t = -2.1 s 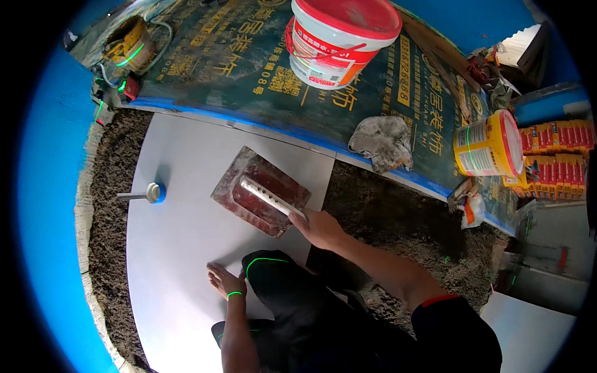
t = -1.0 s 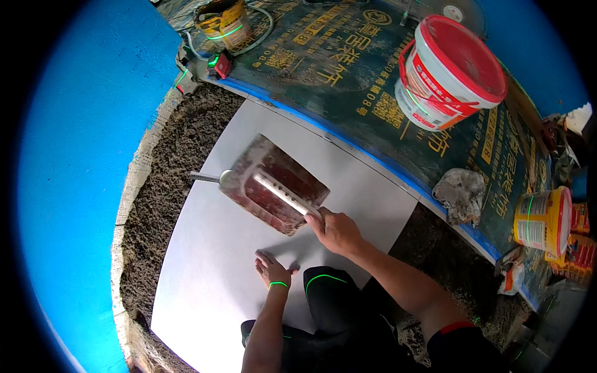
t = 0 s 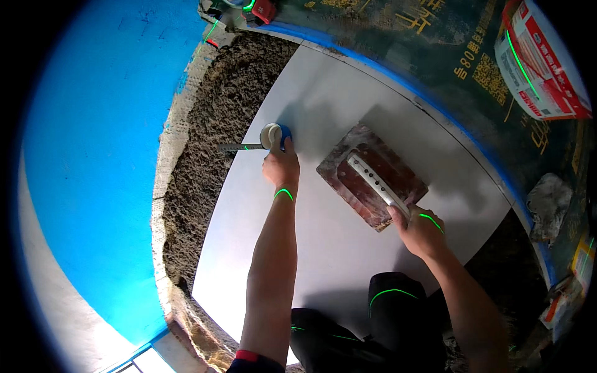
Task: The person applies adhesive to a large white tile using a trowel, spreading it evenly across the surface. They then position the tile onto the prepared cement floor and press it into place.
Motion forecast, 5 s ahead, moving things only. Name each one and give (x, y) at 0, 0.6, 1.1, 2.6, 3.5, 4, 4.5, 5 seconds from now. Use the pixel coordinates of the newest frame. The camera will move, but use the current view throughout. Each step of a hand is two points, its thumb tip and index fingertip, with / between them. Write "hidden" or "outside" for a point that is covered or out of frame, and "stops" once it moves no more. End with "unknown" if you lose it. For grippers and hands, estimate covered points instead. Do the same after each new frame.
red-brown tile beating paddle with white handle: (372, 177) (371, 174) (393, 162) (260, 144) (262, 143) (393, 139) (370, 159) (313, 196)
blue cylindrical height gauge with metal ruler: (275, 137) (273, 136) (252, 256) (251, 349) (267, 365) stops
left hand: (288, 141)/(281, 139) (290, 142)/(274, 136) (268, 257)/(260, 256) (257, 345)/(255, 349) (273, 359)/(273, 370) (305, 341)/(299, 346) (303, 344)/(299, 350) (299, 342)/(292, 348)
right hand: (393, 210)/(408, 217) (393, 211)/(406, 219) (426, 199)/(427, 184) (383, 182)/(389, 167) (385, 172)/(398, 156) (418, 165)/(433, 145) (390, 181)/(426, 168) (340, 202)/(383, 209)

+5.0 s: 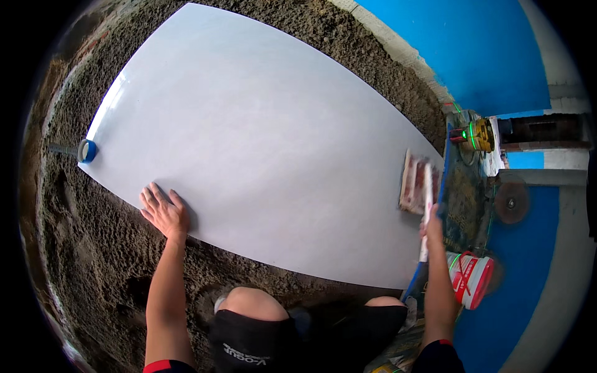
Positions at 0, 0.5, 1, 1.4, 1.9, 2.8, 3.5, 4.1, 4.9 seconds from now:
red-brown tile beating paddle with white handle: (420, 185) (380, 169) (326, 153) outside (127, 101) (148, 142) (113, 146) (106, 144) hidden
left hand: (170, 192)/(150, 184) (169, 189)/(151, 181) (173, 187)/(153, 179) (172, 198)/(149, 195) (171, 203)/(151, 202) unknown
right hand: (437, 204)/(425, 221) (390, 193)/(398, 196) (357, 183)/(365, 186) (300, 64)/(306, 102) (170, 97)/(197, 127) (169, 144)/(193, 152) (130, 130)/(152, 144) (126, 126)/(151, 143) (78, 74)/(98, 99)

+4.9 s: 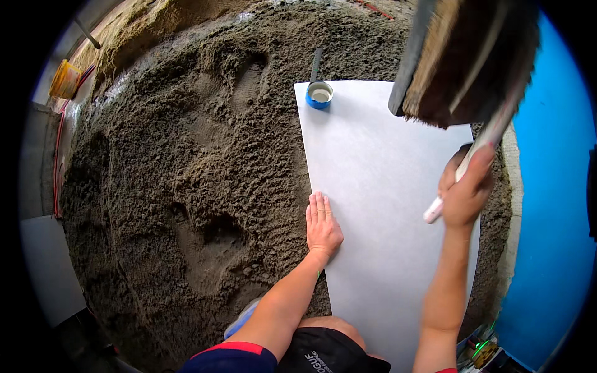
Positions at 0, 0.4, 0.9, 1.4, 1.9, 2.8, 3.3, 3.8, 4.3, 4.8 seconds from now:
red-brown tile beating paddle with white handle: (466, 61) (385, 133) (373, 167) (427, 170) (397, 235) (413, 288) (471, 312) (391, 312) (415, 310) (463, 313)
left hand: (331, 219)/(323, 197) (331, 219)/(323, 198) (333, 214)/(325, 192) (330, 215)/(322, 194) (332, 213)/(322, 192) (334, 207)/(324, 186) (328, 206)/(318, 187) (327, 204)/(325, 184) (320, 163)/(310, 141) (313, 164)/(302, 144)
right hand: (484, 149)/(455, 169) (419, 164)/(409, 194) (386, 193)/(384, 210) (451, 225)/(429, 248) (412, 263)/(401, 283) (391, 333)/(385, 335) (428, 344)/(412, 344) (385, 334)/(373, 338) (387, 340)/(382, 333) (414, 341)/(412, 337)

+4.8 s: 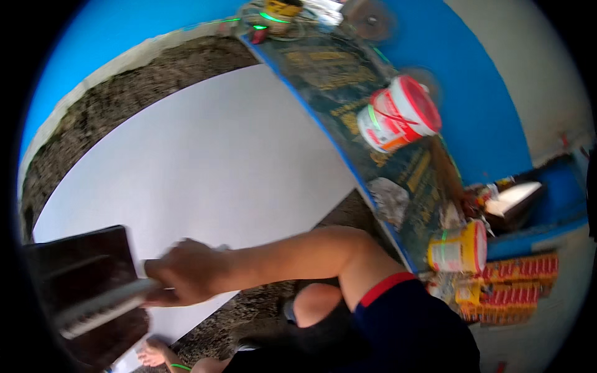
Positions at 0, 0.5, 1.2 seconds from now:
red-brown tile beating paddle with white handle: (86, 297) (86, 230) (168, 238)
left hand: (143, 340)/(137, 355) (145, 340)/(141, 351) (159, 338)/(137, 351)
right hand: (155, 303)/(166, 279) (123, 229)/(157, 229) (188, 231)/(211, 231)

